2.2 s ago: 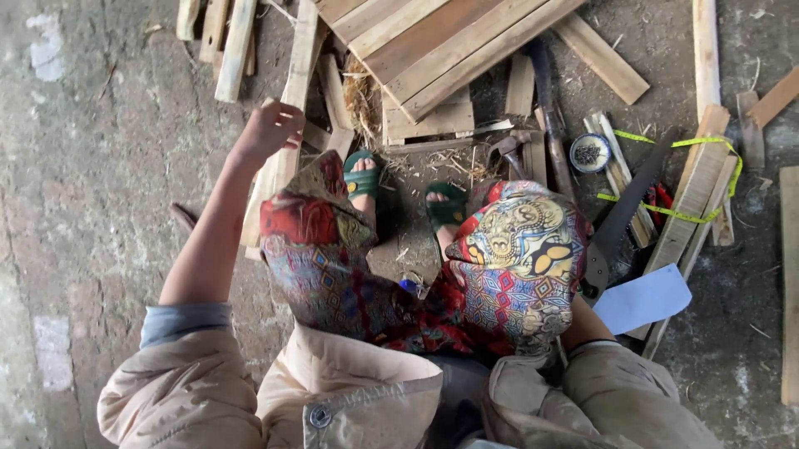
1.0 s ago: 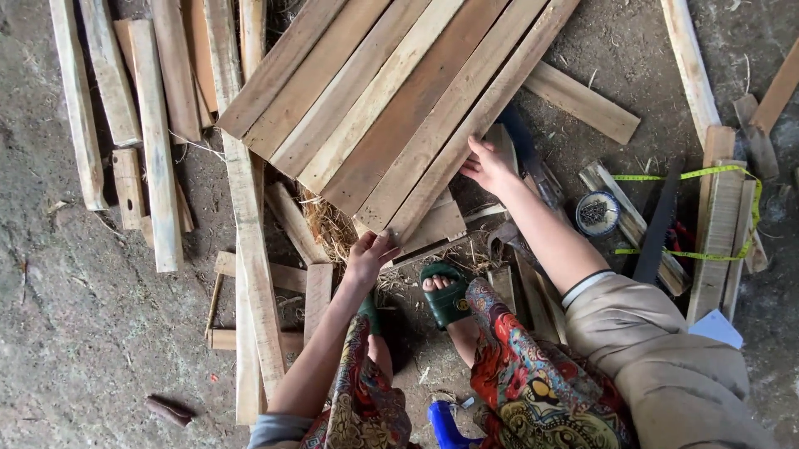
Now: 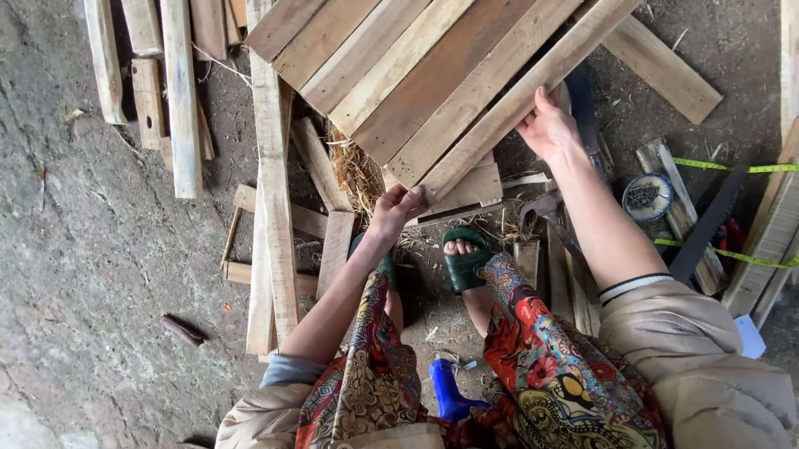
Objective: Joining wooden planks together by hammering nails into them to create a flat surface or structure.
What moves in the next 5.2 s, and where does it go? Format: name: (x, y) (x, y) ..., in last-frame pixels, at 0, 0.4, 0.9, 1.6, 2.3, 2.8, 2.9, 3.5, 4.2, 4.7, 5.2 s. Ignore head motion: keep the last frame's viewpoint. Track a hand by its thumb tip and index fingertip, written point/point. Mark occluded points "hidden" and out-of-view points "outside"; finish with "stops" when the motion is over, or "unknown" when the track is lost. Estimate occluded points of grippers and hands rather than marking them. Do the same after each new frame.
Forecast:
long narrow wooden plank: (527, 92) (533, 88) (556, 75) (578, 90) (509, 70) (426, 171) (401, 177) (380, 219) (373, 237) (375, 239) (369, 244)
claw hammer: (557, 229) (557, 229) (557, 229) (557, 229) (557, 229) (557, 229) (557, 229) (562, 238) (541, 224) (529, 213) (561, 214)
left hand: (420, 187)/(419, 189) (422, 191)/(418, 192) (446, 190)/(446, 166) (464, 199)/(467, 188) (553, 108)/(554, 64) (437, 233)/(416, 163) (413, 228)/(387, 169) (375, 244)/(362, 210) (364, 265)/(353, 236) (357, 270)/(342, 246) (357, 270)/(342, 245)
right hand: (541, 80)/(546, 78) (555, 76)/(546, 67) (572, 72)/(572, 60) (592, 67)/(561, 48) unknown

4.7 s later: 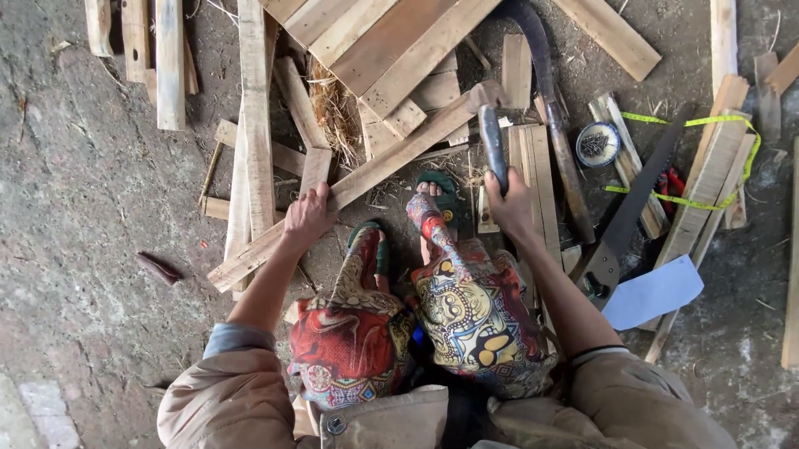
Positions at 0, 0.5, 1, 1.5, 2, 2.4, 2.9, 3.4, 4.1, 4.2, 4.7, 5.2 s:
long narrow wooden plank: (353, 186) (348, 193) (353, 197) (350, 192) (349, 198) (384, 188) (380, 199) (360, 200) (355, 190) (353, 192) (351, 192) (350, 201)
claw hammer: (493, 143) (516, 119) (507, 125) (520, 129) (517, 138) (546, 156) (505, 198) (502, 177) (512, 155) (501, 143) (548, 99) (509, 134)
left hand: (335, 216)/(322, 191) (335, 219)/(321, 191) (335, 221)/(322, 194) (335, 220)/(322, 195) (334, 220)/(322, 201) (350, 242)/(348, 217) (323, 270)/(333, 253) (350, 233)/(341, 210) (344, 220)/(329, 200) (344, 222)/(329, 201) (336, 219)/(324, 197) (336, 223)/(326, 202)
right hand: (482, 175)/(489, 185) (500, 163)/(501, 171) (492, 169)/(497, 176) (496, 168)/(502, 177) (499, 167)/(506, 180) (540, 190)/(550, 189) (496, 93)/(493, 75) (489, 172)/(503, 158) (502, 197)/(509, 201) (494, 191)/(502, 190) (518, 165)/(522, 164) (494, 180)/(505, 191)

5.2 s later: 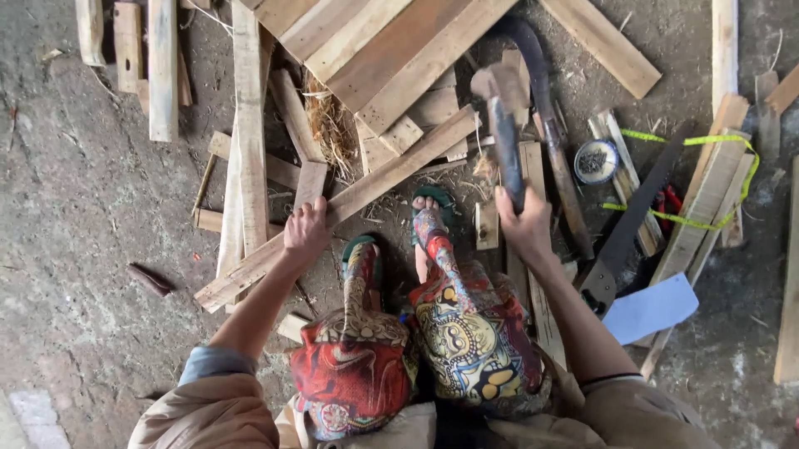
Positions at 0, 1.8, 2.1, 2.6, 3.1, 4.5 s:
long narrow wooden plank: (342, 206) (593, 15) (503, 59) (486, 35) (480, 32) (480, 36)
claw hammer: (507, 143) (492, 196) stops
left hand: (329, 229)/(317, 207) (282, 133)/(284, 136) (343, 155)/(356, 157) (381, 149)/(379, 150) (388, 146)/(386, 144) (384, 141)/(385, 147)
right hand: (491, 189)/(502, 201) outside/(489, 18) (438, 81)/(457, 91) (454, 53)/(477, 61) (441, 60)/(459, 59) (475, 34)/(464, 48)

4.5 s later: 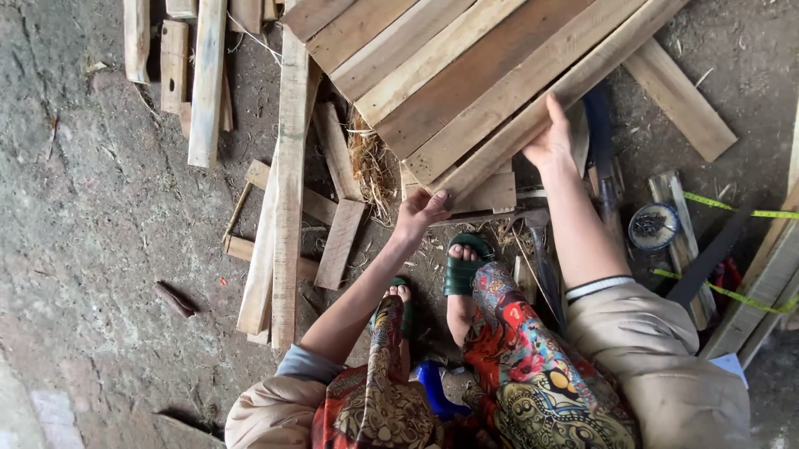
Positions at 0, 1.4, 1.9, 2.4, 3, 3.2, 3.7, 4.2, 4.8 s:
long narrow wooden plank: (559, 97) (550, 103) (548, 102) (541, 104) (536, 110) (539, 109) (545, 104) (553, 104) (549, 96)
claw hammer: (544, 259) (544, 259) (544, 259) (544, 259) (544, 259) (544, 259) (558, 258) (463, 227) (462, 219)
left hand: (443, 192)/(440, 195) (438, 192)/(428, 186) (434, 182)/(429, 190) (428, 183)/(425, 191) (427, 187)/(420, 196) stops
right hand: (553, 91)/(535, 100) (564, 91)/(543, 95) (554, 89)/(538, 99) (536, 164)/(555, 150) (553, 278)/(572, 275) (533, 285)/(559, 276) (539, 276)/(558, 281) (461, 251)/(470, 257) (461, 249)/(466, 258)

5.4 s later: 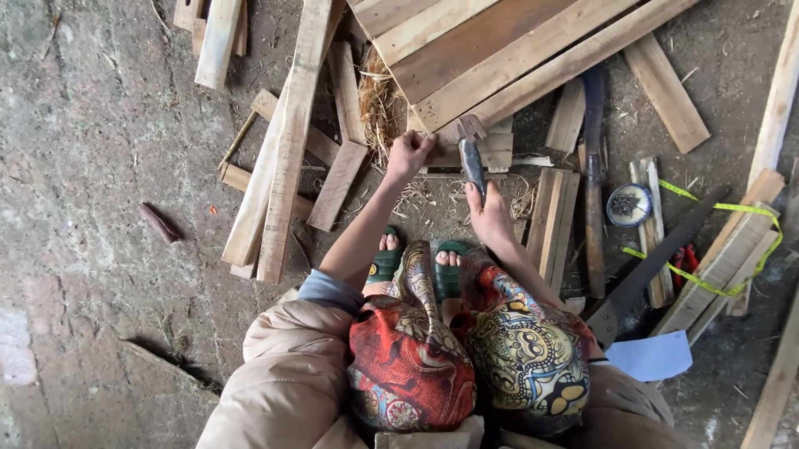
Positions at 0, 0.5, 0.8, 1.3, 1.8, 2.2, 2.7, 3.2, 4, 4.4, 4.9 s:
claw hammer: (473, 162) (475, 164) (475, 165) (479, 161) (476, 164) (470, 168) (470, 165) (468, 159) (472, 155) (470, 172) (528, 176)
left hand: (434, 137)/(425, 149) (433, 127)/(424, 134) (434, 126)/(425, 131) (434, 134)/(423, 131) (435, 139)/(427, 144) (432, 139)/(427, 143) (432, 142)/(430, 147) (425, 142)/(426, 146) (427, 141)/(428, 144) (427, 141)/(430, 144) (441, 139)/(437, 139)
right hand: (466, 186)/(473, 194) (468, 187)/(473, 195) (466, 189)/(472, 195) (476, 185)/(475, 199) (472, 189)/(474, 198) (462, 191)/(470, 196) (466, 190)/(470, 196) (464, 189)/(470, 194) (462, 187)/(470, 197) (466, 191)/(471, 194) (519, 199)/(515, 205)

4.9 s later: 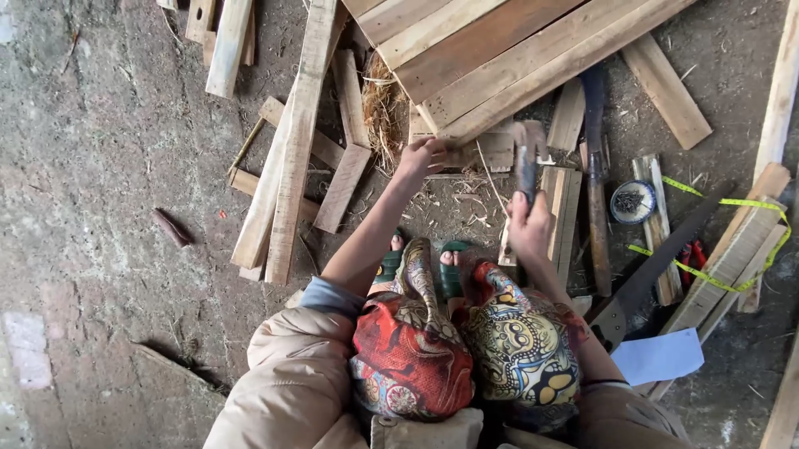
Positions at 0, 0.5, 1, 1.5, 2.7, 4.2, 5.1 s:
long narrow wooden plank: (568, 65) (580, 67) (579, 71) (578, 71) (593, 55) (596, 61) (588, 66)
claw hammer: (526, 172) (569, 242) (550, 253) (548, 252) (536, 231) stops
left hand: (439, 139)/(436, 139) (458, 132)/(451, 138) (453, 128)/(451, 138) (445, 133)/(440, 133) (430, 101)/(425, 114) (432, 116)/(421, 115) (433, 115)/(421, 113)
right hand: (517, 195)/(513, 201) (562, 257)/(572, 266) (545, 264)/(563, 264) (543, 265)/(562, 262) (561, 57)/(541, 72) (543, 68)/(543, 80) (542, 74)/(545, 88)

